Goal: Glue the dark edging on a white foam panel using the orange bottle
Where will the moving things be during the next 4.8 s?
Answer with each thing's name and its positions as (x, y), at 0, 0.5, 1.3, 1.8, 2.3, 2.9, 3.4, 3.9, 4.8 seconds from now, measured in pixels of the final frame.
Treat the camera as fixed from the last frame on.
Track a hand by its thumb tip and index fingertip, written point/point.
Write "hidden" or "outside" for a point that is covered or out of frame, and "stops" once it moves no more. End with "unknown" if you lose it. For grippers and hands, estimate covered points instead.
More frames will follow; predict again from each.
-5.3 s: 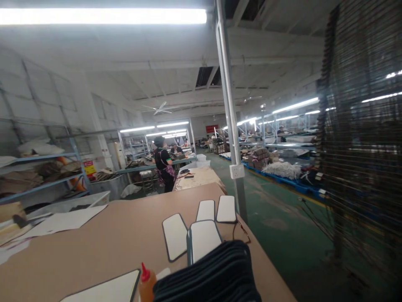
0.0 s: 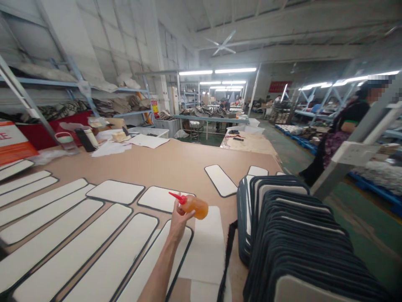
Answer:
orange glue bottle with red nozzle: (195, 207) outside hidden hidden hidden hidden hidden hidden hidden
left hand: (196, 210)/(180, 193) outside/(211, 277) unknown

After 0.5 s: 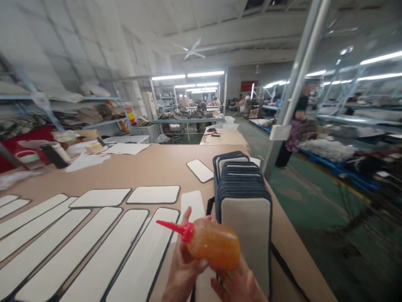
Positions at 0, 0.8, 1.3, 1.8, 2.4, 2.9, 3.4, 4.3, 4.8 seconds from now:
orange glue bottle with red nozzle: (210, 244) outside outside outside outside outside outside outside hidden
left hand: (205, 258)/(184, 213) outside/(296, 289) outside/(237, 259) outside/(245, 263) outside/(234, 258) outside/(233, 252) outside/(227, 255) outside/(222, 255) outside/(217, 254)
right hand: (261, 277)/(237, 249) outside outside outside outside outside outside outside outside

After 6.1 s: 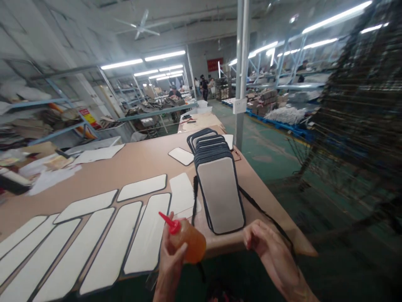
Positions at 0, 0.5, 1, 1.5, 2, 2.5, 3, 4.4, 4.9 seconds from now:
orange glue bottle with red nozzle: (187, 240) (182, 226) (183, 232) stops
left hand: (185, 246)/(170, 216) (187, 225)/(175, 218) (186, 234)/(171, 220) (189, 237)/(171, 227) (190, 241)/(173, 231) (219, 253)/(220, 247) (226, 243)/(226, 256) (185, 269)/(192, 250) (161, 269)/(172, 238)
right hand: (254, 221)/(253, 238) (209, 224)/(211, 231) (223, 213)/(229, 233) (240, 228)/(235, 224) (253, 222)/(236, 214) (258, 222)/(240, 209) (266, 230)/(246, 216) (202, 274)/(196, 260) (160, 278)/(161, 283)

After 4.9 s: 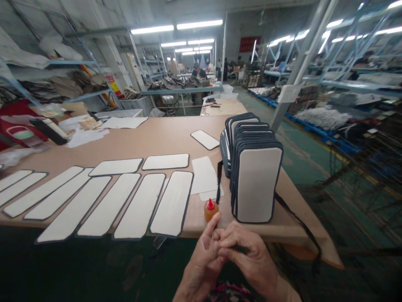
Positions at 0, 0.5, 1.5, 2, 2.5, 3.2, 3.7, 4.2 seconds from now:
left hand: (217, 241)/(218, 215) (183, 211)/(201, 199) (186, 207)/(206, 191) (209, 229)/(213, 196) (217, 234)/(216, 201) (211, 231)/(205, 216) (212, 232)/(208, 223) (232, 247)/(231, 239)
right hand: (218, 249)/(220, 254) (241, 219)/(239, 226) (230, 225)/(225, 228) (240, 240)/(236, 252) (242, 247)/(241, 254) (247, 223)/(233, 223) (236, 239)/(237, 248) (267, 255)/(262, 258)

